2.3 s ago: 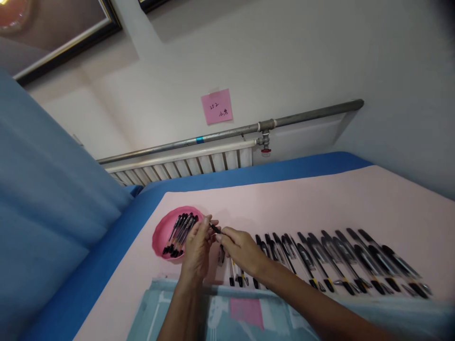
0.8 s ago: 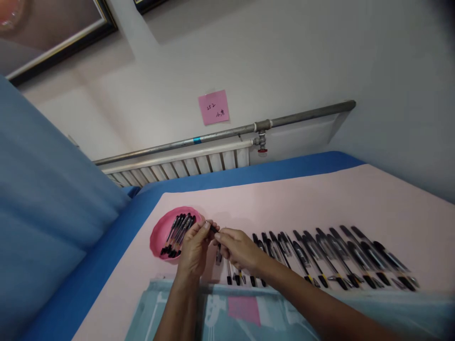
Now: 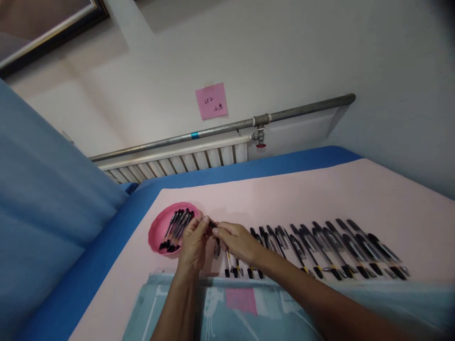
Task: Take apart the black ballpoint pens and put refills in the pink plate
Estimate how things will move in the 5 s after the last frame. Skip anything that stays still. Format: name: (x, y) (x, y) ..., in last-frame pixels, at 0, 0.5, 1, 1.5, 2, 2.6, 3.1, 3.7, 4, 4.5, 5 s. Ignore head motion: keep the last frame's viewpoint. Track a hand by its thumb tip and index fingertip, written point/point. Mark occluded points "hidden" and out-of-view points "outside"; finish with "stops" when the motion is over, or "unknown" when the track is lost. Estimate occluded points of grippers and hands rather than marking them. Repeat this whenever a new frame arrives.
black ballpoint pen: (222, 231) (229, 213) (228, 216) (220, 230) (219, 230) (222, 231) (222, 231) (174, 215) (167, 217) (178, 221) hidden
clear and black pen cap: (217, 248) (217, 248) (216, 244) (194, 215) (199, 217) (213, 222) (213, 222) (165, 204) (169, 208) hidden hidden
left hand: (208, 216)/(209, 219) (216, 227)/(214, 229) (220, 244)/(216, 246) (194, 216)/(190, 214) (202, 218)/(198, 218) (218, 221)/(211, 224) (220, 222)/(215, 225) (177, 214)/(179, 212) (167, 218)/(167, 214) (183, 217)/(185, 214) (223, 244)/(221, 248)
right hand: (215, 229)/(218, 239) (225, 213)/(224, 221) (224, 215)/(224, 223) (217, 230)/(223, 240) (217, 232)/(221, 240) (222, 236)/(216, 226) (223, 235)/(216, 229) (217, 235)/(214, 217) (218, 241)/(211, 230) (224, 225)/(219, 220) (230, 220)/(224, 217)

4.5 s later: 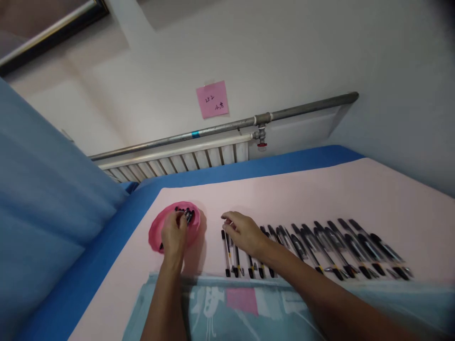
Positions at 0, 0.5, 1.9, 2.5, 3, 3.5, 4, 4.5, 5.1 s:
black ballpoint pen: (225, 253) (225, 253) (238, 217) (227, 224) (222, 230) (222, 229) (225, 229) (234, 221) (235, 221)
thin black pen refill: (228, 249) (228, 249) (225, 242) (204, 211) (193, 210) (189, 212) (198, 213) (219, 199) hidden
left hand: (184, 216)/(186, 213) (224, 243)/(222, 247) (221, 251)/(221, 253) (207, 219)/(203, 217) (206, 218)/(202, 217) (205, 218)/(200, 217) (211, 220)/(210, 218) (230, 268)/(232, 266) (227, 269)/(228, 266)
right hand: (226, 225)/(220, 219) (231, 219)/(225, 216) (231, 212)/(232, 217) (223, 223)/(217, 224) (219, 230)/(213, 230) (218, 229)/(213, 230) (219, 228)/(216, 230) (226, 216)/(225, 221) (226, 216)/(224, 220)

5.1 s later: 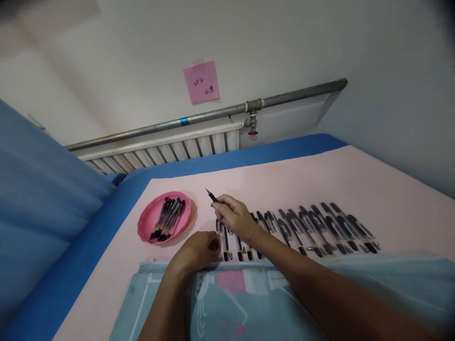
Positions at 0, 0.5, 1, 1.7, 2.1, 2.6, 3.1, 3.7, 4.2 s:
black ballpoint pen: (221, 207) (220, 206) (212, 218) stops
small metal pen tip: (219, 256) (213, 243) (189, 207) (194, 205) (198, 207) stops
left hand: (217, 254)/(218, 251) (211, 238)/(212, 241) (190, 206)/(188, 202) (196, 207)/(193, 204) (199, 206)/(197, 206) (196, 204)/(196, 208) (197, 205)/(196, 208) (200, 207)/(200, 209) (200, 206)/(200, 207)
right hand: (216, 204)/(214, 208) (215, 205)/(215, 210) (208, 219)/(208, 223) (207, 216)/(207, 223) (208, 216)/(209, 222) (206, 218)/(210, 228) stops

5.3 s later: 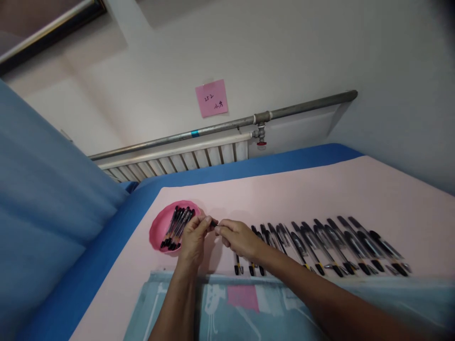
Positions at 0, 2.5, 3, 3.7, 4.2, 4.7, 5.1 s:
black ballpoint pen: (223, 229) (253, 206) (251, 207) (252, 210) (251, 209) (240, 205) (225, 224)
clear and black pen cap: hidden (222, 232) (223, 232) (225, 231) (225, 233) (209, 217) (194, 215)
left hand: (212, 217)/(212, 221) (223, 237)/(225, 234) (223, 237)/(225, 233) (224, 234)/(225, 233) (224, 236)/(223, 234) (212, 218)/(208, 215) (195, 213)/(193, 211)
right hand: (218, 228)/(219, 237) (248, 210)/(248, 212) (248, 210)/(248, 212) (250, 208)/(251, 212) (251, 209)/(252, 211) (234, 205)/(233, 209) (219, 226)/(220, 232)

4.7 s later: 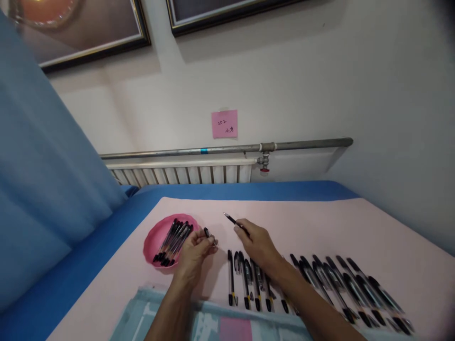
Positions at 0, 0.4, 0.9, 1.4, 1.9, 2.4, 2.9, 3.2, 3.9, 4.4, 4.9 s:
black ballpoint pen: (242, 228) (225, 246) (225, 248) (226, 249) (222, 242) (168, 228) hidden hidden hidden hidden hidden
clear and black pen cap: (210, 236) (196, 231) (203, 235) (212, 237) (212, 231) (172, 219) hidden hidden hidden hidden hidden
black ballpoint pen: (230, 278) (230, 278) (230, 278) (230, 278) (230, 278) (230, 278) (230, 278) (230, 278) (229, 243) (242, 232) (240, 234)
thin black pen refill: (232, 277) (232, 277) (232, 277) (232, 277) (232, 277) (232, 277) (232, 277) (232, 277) (232, 277) (232, 277) (223, 272)
left hand: (213, 237)/(209, 233) (197, 229)/(195, 227) (206, 231)/(204, 230) (217, 236)/(214, 235) (221, 236)/(223, 235) (170, 229)/(171, 225) (208, 240)/(208, 240) (229, 266)/(224, 269) (230, 248)/(226, 253) (230, 273)/(225, 277) (222, 269)/(219, 275)
right hand: (236, 227)/(234, 231) (219, 247)/(219, 254) (220, 248)/(219, 251) (225, 247)/(224, 251) (222, 245)/(221, 247) (227, 242)/(224, 242) (245, 231)/(242, 231) (245, 232)/(242, 232) (226, 239)/(228, 249) (238, 229)/(237, 235) (235, 230)/(237, 240)

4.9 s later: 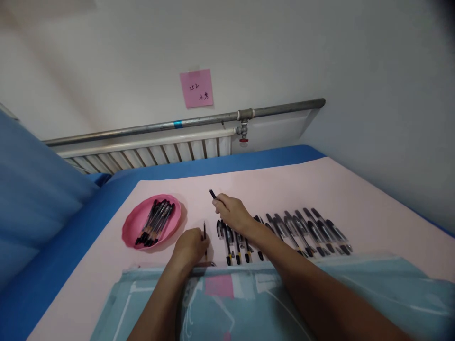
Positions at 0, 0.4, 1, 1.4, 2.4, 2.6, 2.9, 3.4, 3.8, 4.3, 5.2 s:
black ballpoint pen: (219, 204) (214, 208) (207, 217) (206, 218) (214, 206) (214, 206) (215, 205) (215, 206) (212, 207) (203, 221) (204, 219)
thin black pen refill: (205, 241) (194, 215) (168, 208) (168, 209) hidden hidden hidden hidden hidden hidden hidden
small metal pen tip: (213, 263) (213, 263) (213, 263) (213, 263) (213, 263) (213, 263) (213, 263) (221, 257) (200, 226) (182, 210) (187, 209)
left hand: (206, 237)/(204, 243) (198, 214)/(195, 220) (171, 205)/(171, 207) (171, 205)/(170, 207) (206, 235)/(206, 234) (208, 263)/(217, 267) (210, 263)/(215, 266) (216, 262)/(223, 260) (201, 224)/(201, 222) (181, 208)/(178, 206) (188, 208)/(186, 207)
right hand: (215, 201)/(217, 210) (210, 206)/(211, 214) (202, 218)/(198, 222) (202, 219)/(198, 221) (207, 207)/(207, 212) (208, 206)/(208, 210) (208, 206)/(209, 211) (208, 206)/(209, 211) (206, 209)/(208, 215) (198, 222)/(201, 230) (199, 219)/(200, 227)

